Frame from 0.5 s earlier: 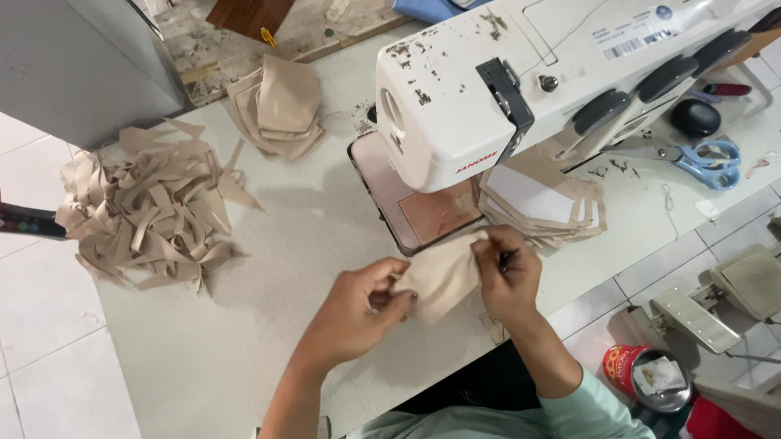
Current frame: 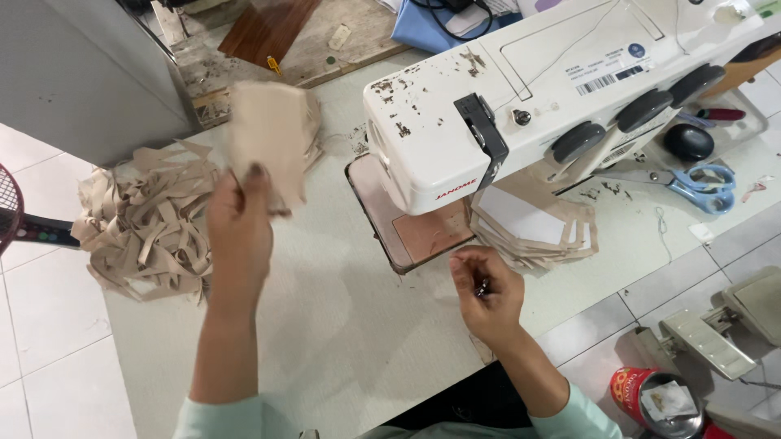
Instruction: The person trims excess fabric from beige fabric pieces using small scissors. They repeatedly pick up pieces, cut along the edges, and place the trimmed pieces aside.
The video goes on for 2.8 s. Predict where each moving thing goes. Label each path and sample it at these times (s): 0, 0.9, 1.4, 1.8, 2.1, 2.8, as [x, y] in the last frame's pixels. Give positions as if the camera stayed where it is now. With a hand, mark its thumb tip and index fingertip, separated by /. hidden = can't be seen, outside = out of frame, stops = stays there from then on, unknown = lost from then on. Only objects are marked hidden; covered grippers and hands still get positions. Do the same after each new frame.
beige fabric piece: [269, 144] [284, 118] [284, 115] [220, 65] [287, 126] [243, 115]
left hand: [254, 165]/[272, 182] [295, 155]/[304, 125] [313, 137]/[285, 132] [191, 90]/[180, 78] [262, 135]/[256, 126] [233, 130]/[225, 139]

